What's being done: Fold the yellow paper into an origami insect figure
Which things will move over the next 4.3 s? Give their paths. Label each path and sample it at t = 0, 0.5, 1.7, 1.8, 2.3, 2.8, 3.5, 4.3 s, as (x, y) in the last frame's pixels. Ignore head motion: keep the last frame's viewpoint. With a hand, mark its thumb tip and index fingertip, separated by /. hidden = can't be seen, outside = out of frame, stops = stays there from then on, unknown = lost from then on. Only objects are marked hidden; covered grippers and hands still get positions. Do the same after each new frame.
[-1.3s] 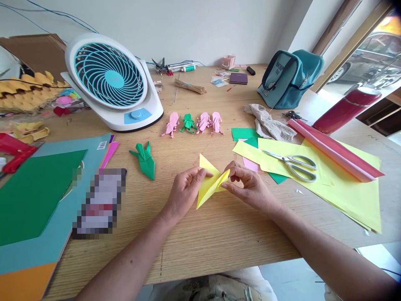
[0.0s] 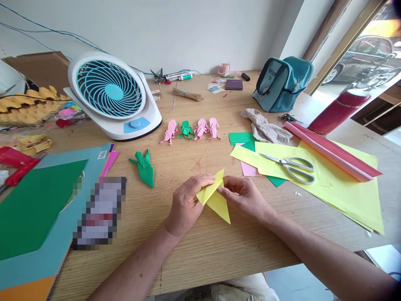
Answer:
folded yellow origami paper: (214, 194) (215, 187) (216, 188) (215, 187) (219, 203) (220, 205) (213, 201) (218, 203)
left hand: (209, 189)/(218, 183) (213, 189)/(220, 179) (214, 191)/(219, 184) (215, 191)/(218, 186) (200, 184)/(198, 169) (211, 216)/(216, 204) (206, 216)/(217, 204) (207, 215)/(218, 202)
right hand: (215, 191)/(220, 197) (223, 185)/(226, 190) (223, 185)/(222, 181) (223, 185)/(222, 182) (226, 194)/(223, 193) (230, 185)/(231, 189) (227, 180)/(218, 186) (234, 192)/(241, 197)

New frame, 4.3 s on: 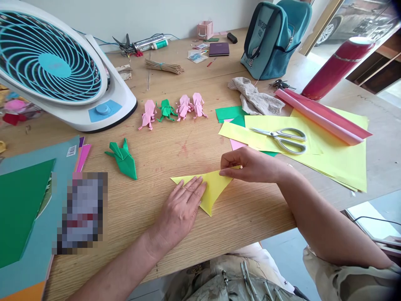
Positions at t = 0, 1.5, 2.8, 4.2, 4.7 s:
folded yellow origami paper: (207, 186) (208, 187) (199, 182) stops
left hand: (197, 200)/(207, 185) (205, 205)/(212, 188) (211, 205)/(205, 179) (210, 211)/(200, 178) (204, 208)/(191, 176)
right hand: (222, 174)/(230, 177) (221, 171)/(218, 174) (217, 178)/(205, 168) (207, 189)/(209, 162) (211, 184)/(213, 159)

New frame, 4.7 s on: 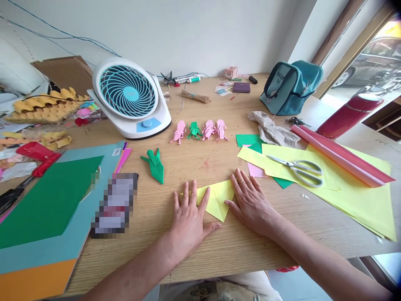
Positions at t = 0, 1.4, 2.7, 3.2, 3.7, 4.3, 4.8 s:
folded yellow origami paper: (217, 196) (215, 192) (215, 193) (216, 196) (226, 207) (227, 207) (224, 212)
left hand: (219, 223)/(210, 189) (227, 238)/(227, 200) (208, 200)/(205, 182) (211, 205)/(217, 192) (214, 208)/(221, 199) stops
right hand: (227, 200)/(231, 177) (221, 212)/(220, 185) (233, 186)/(237, 181) (236, 186)/(234, 181) (235, 187)/(234, 173) (236, 189)/(235, 168) (233, 205)/(228, 207)

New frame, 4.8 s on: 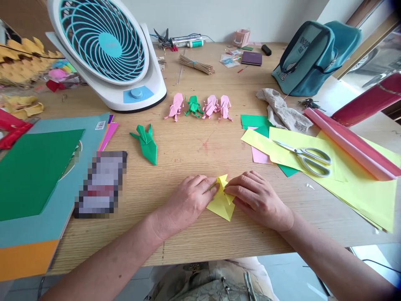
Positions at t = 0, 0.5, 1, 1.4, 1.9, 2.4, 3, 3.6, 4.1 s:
left hand: (212, 196)/(221, 187) (211, 196)/(218, 189) (207, 191)/(215, 185) (204, 187)/(212, 187) (204, 189)/(211, 186) (205, 189)/(211, 185) (214, 199)/(213, 187) (211, 197)/(217, 186) (209, 196)/(218, 182)
right hand: (233, 192)/(227, 194) (234, 194)/(227, 196) (239, 186)/(229, 185) (238, 179)/(233, 178) (236, 179)/(239, 180) (237, 189)/(224, 189) (234, 200)/(225, 199) stops

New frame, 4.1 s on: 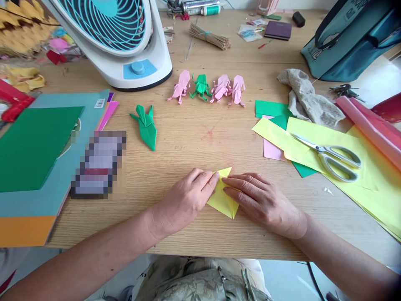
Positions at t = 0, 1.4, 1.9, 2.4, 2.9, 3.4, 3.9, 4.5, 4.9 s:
right hand: (238, 197)/(228, 194) (238, 199)/(227, 197) (239, 200)/(229, 200) (243, 202)/(228, 199) (243, 203)/(227, 198) (245, 204)/(228, 197) (244, 204)/(227, 198) (240, 206)/(227, 199) (236, 209)/(227, 198)

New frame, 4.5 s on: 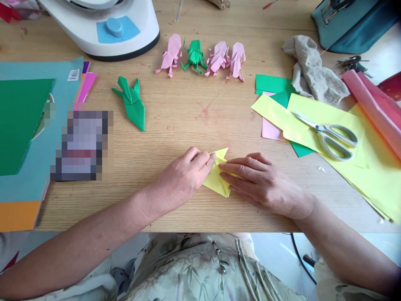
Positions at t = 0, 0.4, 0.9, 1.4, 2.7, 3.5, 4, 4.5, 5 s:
left hand: (203, 170)/(214, 157) (204, 170)/(215, 157) (204, 170)/(214, 157) (204, 170)/(214, 157) (207, 190)/(224, 179) stops
right hand: (234, 186)/(222, 180) (231, 188)/(222, 179) (228, 189)/(222, 180) (228, 189)/(222, 180) (236, 172)/(228, 169) (233, 174)/(217, 159) (225, 177)/(212, 157) (231, 180)/(217, 160) (252, 190)/(237, 170)

